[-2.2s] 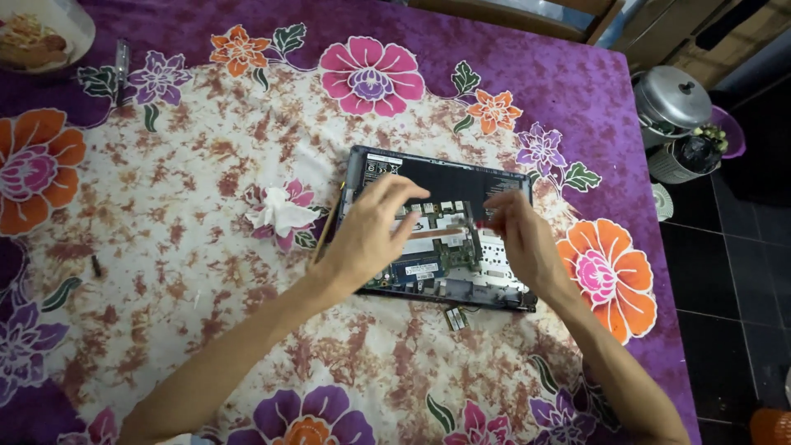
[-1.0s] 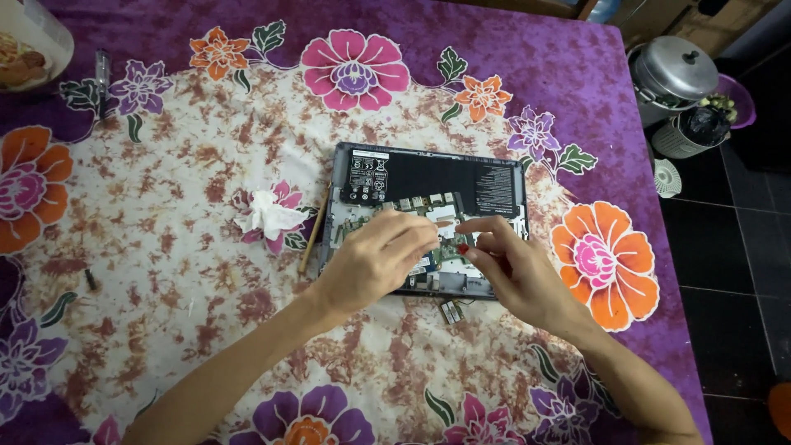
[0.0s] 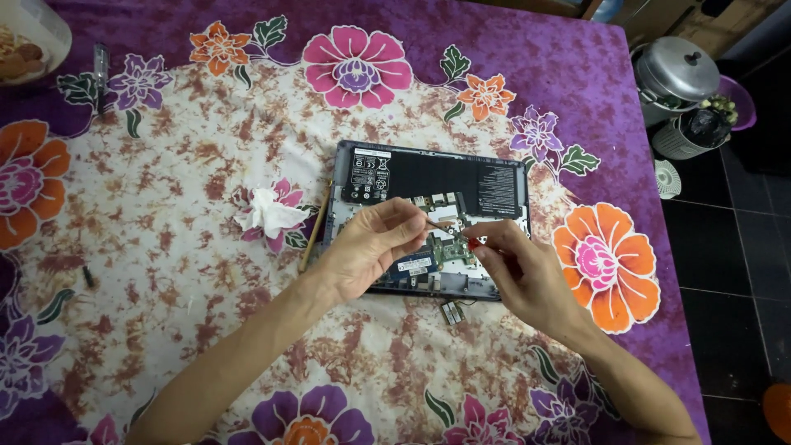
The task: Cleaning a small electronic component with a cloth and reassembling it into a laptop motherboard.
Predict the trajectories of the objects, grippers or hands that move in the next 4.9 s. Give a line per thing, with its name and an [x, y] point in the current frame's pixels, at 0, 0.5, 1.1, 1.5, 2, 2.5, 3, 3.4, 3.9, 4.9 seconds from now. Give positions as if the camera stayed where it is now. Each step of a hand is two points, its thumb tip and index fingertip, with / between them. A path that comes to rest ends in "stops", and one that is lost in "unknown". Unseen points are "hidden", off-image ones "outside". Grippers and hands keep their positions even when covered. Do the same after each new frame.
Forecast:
red-handled screwdriver: [475, 244] [476, 246] [470, 231] [423, 229] [406, 232] [400, 229] [394, 227] [389, 224] stops
left hand: [419, 222]/[420, 215] [425, 225]/[423, 217] [395, 222]/[389, 189] [392, 228]/[391, 199] [389, 234]/[392, 205] [390, 241]/[391, 211] [397, 232]/[382, 186] [395, 226]/[382, 189] [403, 229]/[401, 220] [402, 232]/[399, 227]
right hand: [478, 247]/[465, 230] [481, 250]/[468, 236] [455, 239]/[454, 227] [414, 237]/[407, 233] [403, 235]/[399, 236] [366, 206]/[379, 206] [391, 221]/[394, 231] [388, 218]/[387, 217] [392, 219]/[395, 222] [393, 222]/[395, 225]

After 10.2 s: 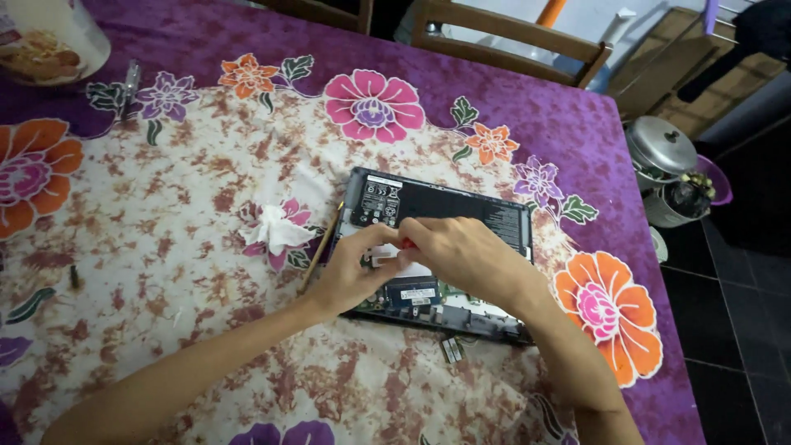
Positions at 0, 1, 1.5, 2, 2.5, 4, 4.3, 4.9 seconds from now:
red-handled screwdriver: [408, 244] [402, 244] [408, 245] [402, 245] [427, 225] [424, 215] [428, 208] [431, 210]
left hand: [410, 254]/[411, 248] [410, 256]/[411, 249] [413, 258]/[411, 248] [409, 252]/[412, 249] [392, 242]/[405, 234] [390, 224]/[385, 222] [393, 215]/[390, 211] [391, 219]/[393, 215]
right hand: [406, 252]/[408, 246] [403, 250]/[411, 251] [406, 253]/[412, 251] [394, 255]/[398, 248] [429, 226]/[420, 225] [436, 213]/[434, 214] [444, 209]/[439, 210] [445, 205]/[435, 204]

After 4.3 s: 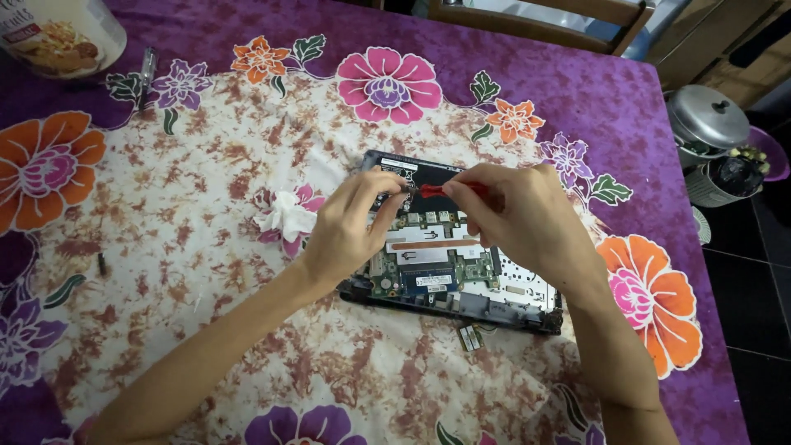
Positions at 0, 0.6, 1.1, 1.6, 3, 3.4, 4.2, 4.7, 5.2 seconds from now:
red-handled screwdriver: [440, 190] [442, 192] [443, 193] [463, 176] [459, 189] [410, 223] [392, 226] [387, 223] [386, 222]
left hand: [405, 198]/[402, 194] [402, 203]/[404, 198] [402, 199]/[404, 196] [391, 191]/[395, 181] [395, 201]/[400, 188] [363, 234]/[379, 239] [358, 238]/[376, 247] stops
right hand: [456, 191]/[452, 192] [457, 186]/[448, 186] [453, 184]/[444, 183] [487, 169]/[474, 171] [461, 202]/[458, 179] [411, 224]/[405, 215] [393, 230]/[385, 223] [384, 216]/[391, 219] [374, 220]/[394, 224]

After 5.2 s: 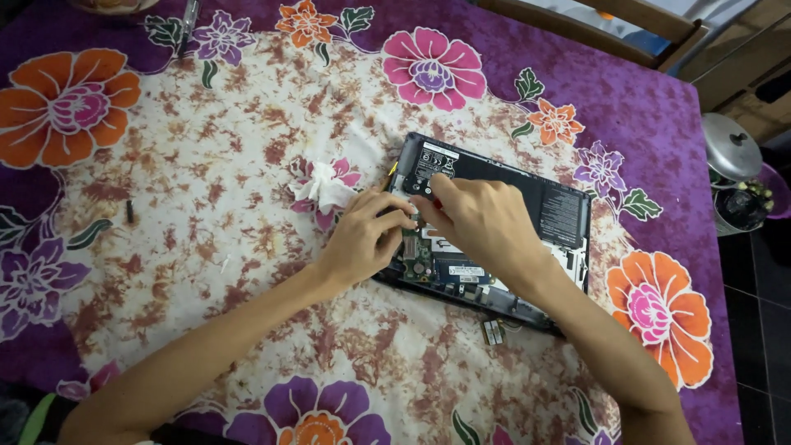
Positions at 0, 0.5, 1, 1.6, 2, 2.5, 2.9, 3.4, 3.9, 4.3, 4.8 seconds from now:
left hand: [402, 221]/[412, 231] [400, 224]/[410, 232] [419, 223]/[427, 211] [438, 219]/[438, 206] [440, 215]/[441, 208] [436, 218]/[433, 211] [440, 222]/[439, 210] [440, 213]/[440, 209] [443, 218]/[442, 208] [439, 219]/[435, 207] [437, 214]/[434, 199]
right hand: [424, 200]/[444, 207] [444, 201]/[458, 203] [427, 212]/[440, 210] [431, 203]/[438, 205] [440, 201]/[443, 201] [434, 205]/[442, 204] [433, 217]/[441, 209] [442, 206]/[442, 201] [431, 214]/[445, 208] [442, 203]/[444, 198] [452, 196]/[442, 194]

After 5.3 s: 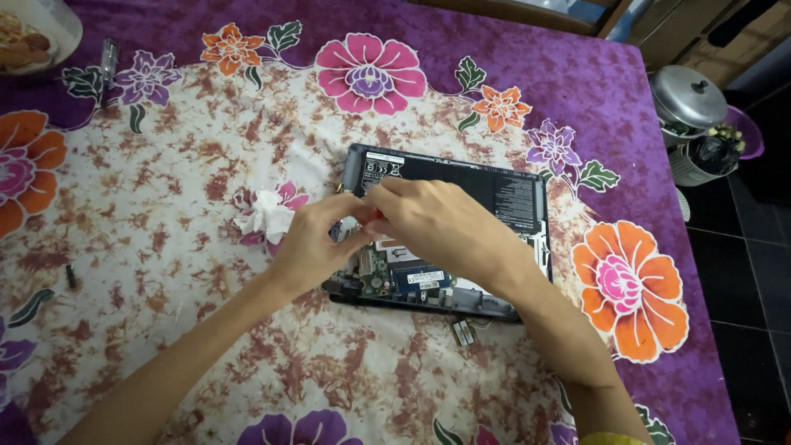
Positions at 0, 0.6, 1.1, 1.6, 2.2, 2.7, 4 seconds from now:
left hand: [380, 233]/[379, 224] [384, 239]/[381, 224] [378, 232]/[381, 220] [374, 232]/[373, 222] [378, 230]/[382, 218] [385, 238]/[380, 209] [382, 234]/[382, 188]
right hand: [372, 227]/[376, 215] [378, 221]/[384, 216] [377, 220]/[374, 218] [379, 212]/[374, 211] [383, 214]/[365, 211] [366, 229]/[376, 215] [365, 224]/[367, 216]

